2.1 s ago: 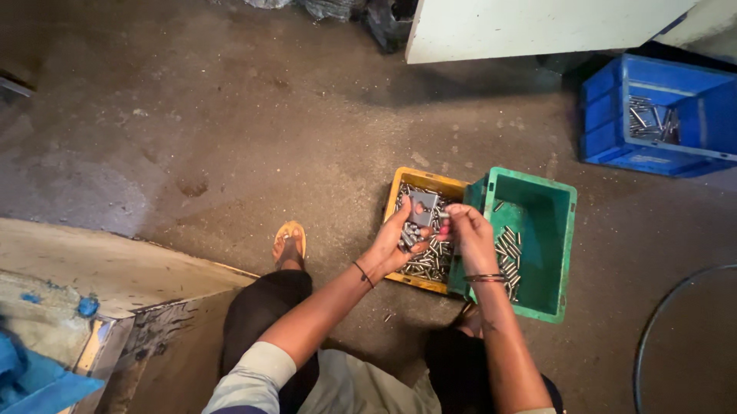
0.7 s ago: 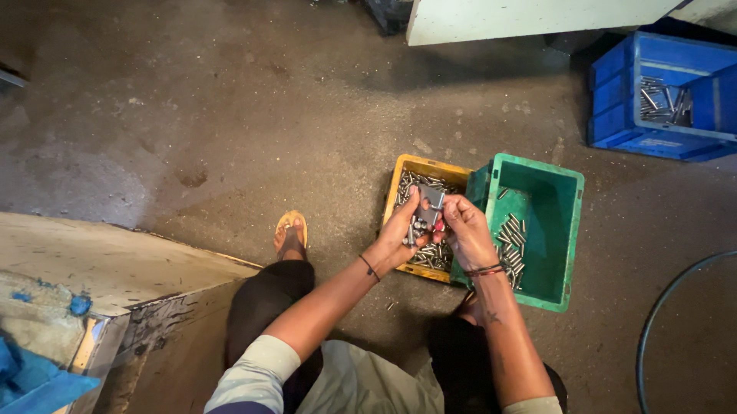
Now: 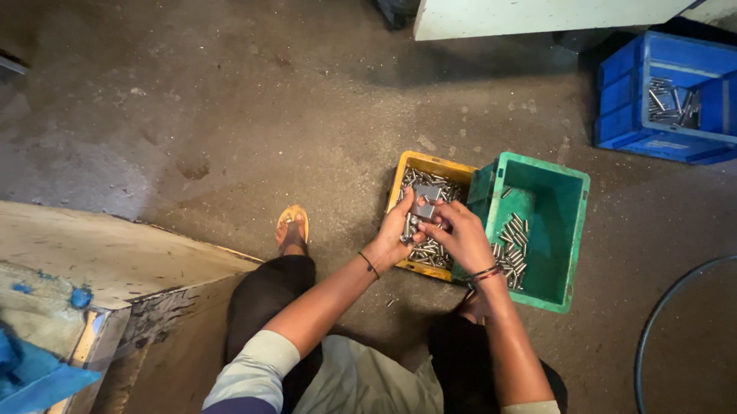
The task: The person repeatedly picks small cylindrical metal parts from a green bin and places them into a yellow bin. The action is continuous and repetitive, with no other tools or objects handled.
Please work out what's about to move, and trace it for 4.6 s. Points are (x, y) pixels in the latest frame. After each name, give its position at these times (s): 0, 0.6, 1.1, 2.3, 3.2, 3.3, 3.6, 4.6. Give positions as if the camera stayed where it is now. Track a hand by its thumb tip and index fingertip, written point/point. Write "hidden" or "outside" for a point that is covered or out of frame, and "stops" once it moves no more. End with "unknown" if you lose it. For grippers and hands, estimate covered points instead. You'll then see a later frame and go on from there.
steel pin: hidden hidden hidden hidden (441, 207) (441, 206) (438, 225) hidden
left hand: (404, 187)/(421, 203) (406, 186)/(420, 203) (414, 188)/(429, 208) (408, 191)/(423, 197) (418, 186)/(437, 209) (417, 186)/(436, 208) (407, 183)/(425, 199) (409, 183)/(437, 198)
right hand: (422, 227)/(433, 211) (455, 209)/(447, 199) (445, 207)/(435, 204) (417, 230)/(416, 208) (453, 210)/(445, 204) (452, 210)/(444, 204) (442, 214)/(436, 218) (445, 201)/(446, 184)

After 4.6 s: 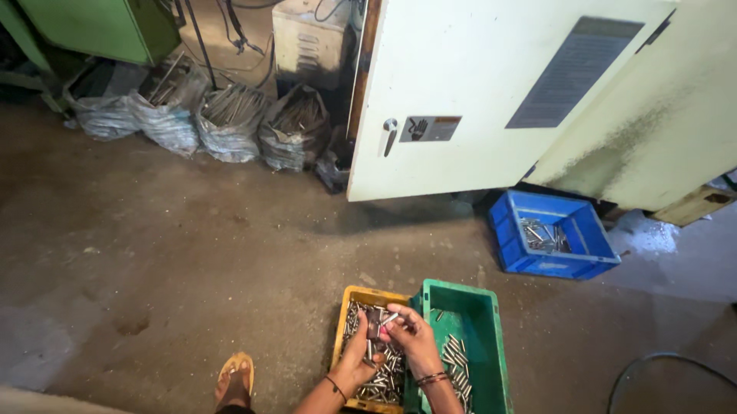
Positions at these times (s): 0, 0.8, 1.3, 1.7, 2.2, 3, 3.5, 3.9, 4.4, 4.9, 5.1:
left hand: (358, 311)/(383, 322) (363, 307)/(380, 326) (363, 304)/(383, 322) (353, 309)/(369, 323) (352, 313)/(368, 326) (358, 305)/(373, 322) (363, 307)/(384, 327) (349, 306)/(362, 316) (349, 316)/(369, 328) stops
right hand: (389, 323)/(389, 309) (386, 324)/(382, 322) (393, 320)/(384, 321) (363, 344)/(372, 337) (382, 336)/(380, 328) (387, 329)/(380, 328) (383, 331)/(378, 329) (378, 341)/(376, 329) (363, 362)/(364, 351) (391, 327)/(387, 320) (388, 329)/(383, 324)

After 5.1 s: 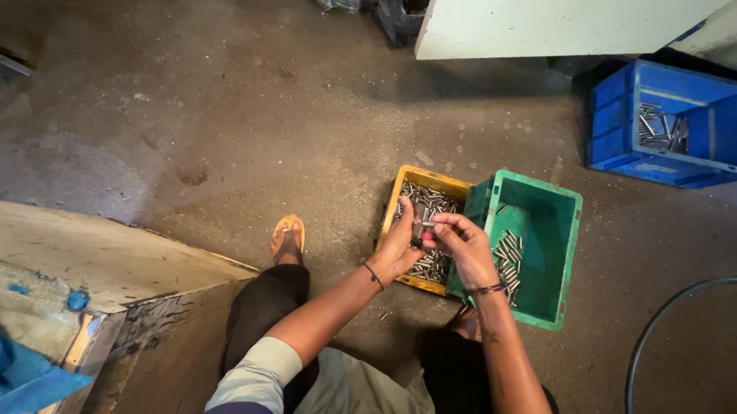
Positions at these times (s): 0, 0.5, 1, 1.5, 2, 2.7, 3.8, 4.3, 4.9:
steel pin: (430, 223) (429, 224) (441, 233) hidden hidden hidden hidden hidden hidden
steel pin: hidden hidden hidden hidden hidden hidden (422, 226) (443, 218) hidden
right hand: (441, 225)/(436, 219) (441, 226)/(435, 223) (454, 226)/(442, 228) (415, 239)/(420, 232) (430, 233)/(425, 226) (434, 225)/(433, 225) (429, 229)/(424, 222) (452, 216)/(441, 224) (434, 231)/(432, 222)

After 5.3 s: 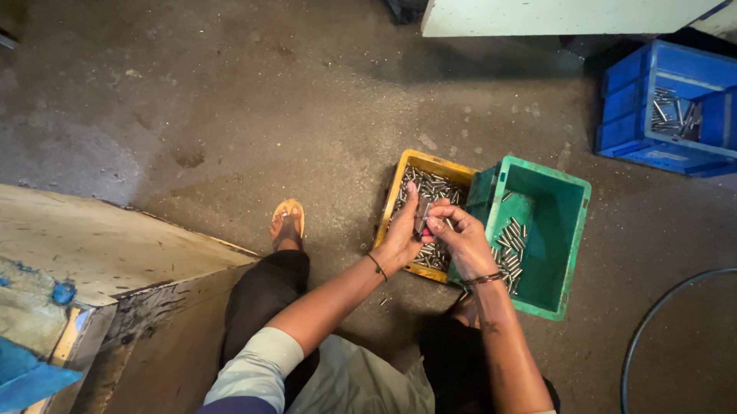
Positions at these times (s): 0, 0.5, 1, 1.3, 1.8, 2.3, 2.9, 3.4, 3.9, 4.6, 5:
right hand: (434, 222)/(432, 215) (451, 215)/(442, 220) (427, 228)/(432, 215) (432, 223)/(433, 213) (433, 220)/(429, 216) (440, 215)/(439, 212) (436, 225)/(434, 216) (434, 223)/(431, 213) (428, 219)/(428, 213) (424, 228)/(429, 216) (432, 219)/(427, 210)

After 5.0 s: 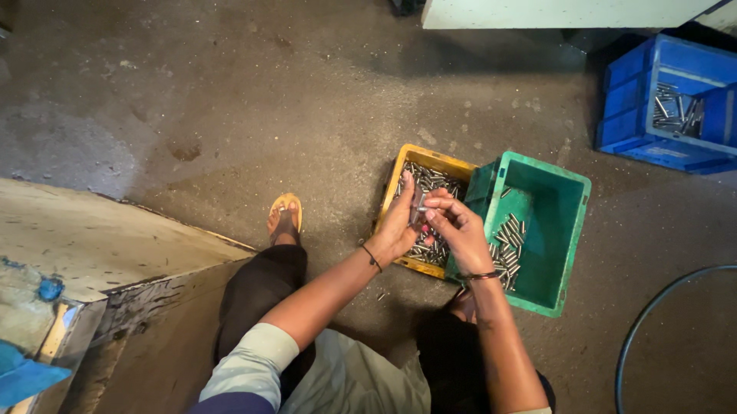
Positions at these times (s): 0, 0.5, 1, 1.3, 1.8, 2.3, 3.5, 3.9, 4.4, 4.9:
left hand: (404, 177)/(441, 195) (407, 175)/(447, 192) (404, 175)/(443, 190) (406, 174)/(445, 192) (408, 173)/(446, 193) (406, 174)/(445, 190) (412, 175)/(450, 193) (406, 176)/(439, 196) (411, 177)/(441, 197) (401, 180)/(414, 196)
right hand: (431, 214)/(426, 205) (432, 209)/(433, 210) (427, 219)/(429, 210) (435, 215)/(429, 207) (445, 211)/(438, 210) (412, 230)/(428, 210) (424, 226)/(427, 226) (437, 216)/(433, 207) (433, 213)/(428, 205) (495, 210)/(496, 199)

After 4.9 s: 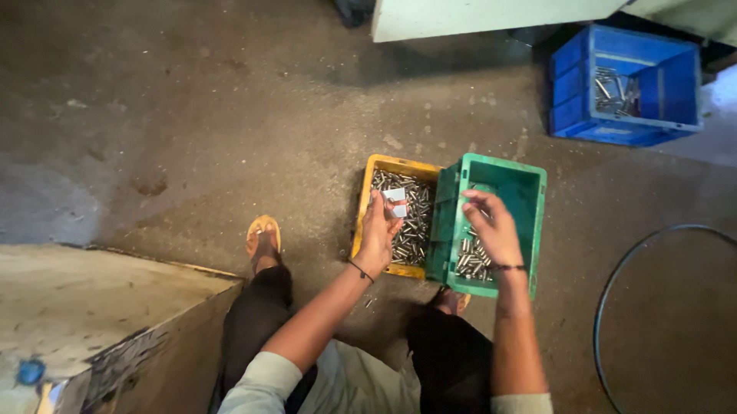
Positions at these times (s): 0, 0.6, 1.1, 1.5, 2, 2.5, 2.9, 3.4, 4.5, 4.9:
flat notched metal gauge: (395, 202) (398, 208) (401, 208) (398, 209) (398, 213) (399, 207) (396, 207) (397, 204) (414, 178) (407, 171)
handful of steel pins: hidden hidden hidden hidden hidden hidden hidden (467, 236) (467, 202) (397, 219)
left hand: (374, 193)/(389, 206) (393, 211)/(400, 213) (394, 211)/(404, 215) (390, 213)/(399, 215) (390, 214)/(401, 218) (391, 209)/(401, 212) (389, 208)/(400, 212) (389, 206)/(400, 208) (402, 188)/(414, 186) (392, 180)/(416, 196)
right hand: (468, 212)/(467, 200) (453, 217)/(473, 190) (440, 253)/(453, 223) (444, 252)/(457, 227) (440, 257)/(441, 237) (439, 253)/(452, 224) (443, 240)/(446, 221) (449, 233)/(454, 224) (493, 187)/(475, 188) (389, 217)/(387, 219)

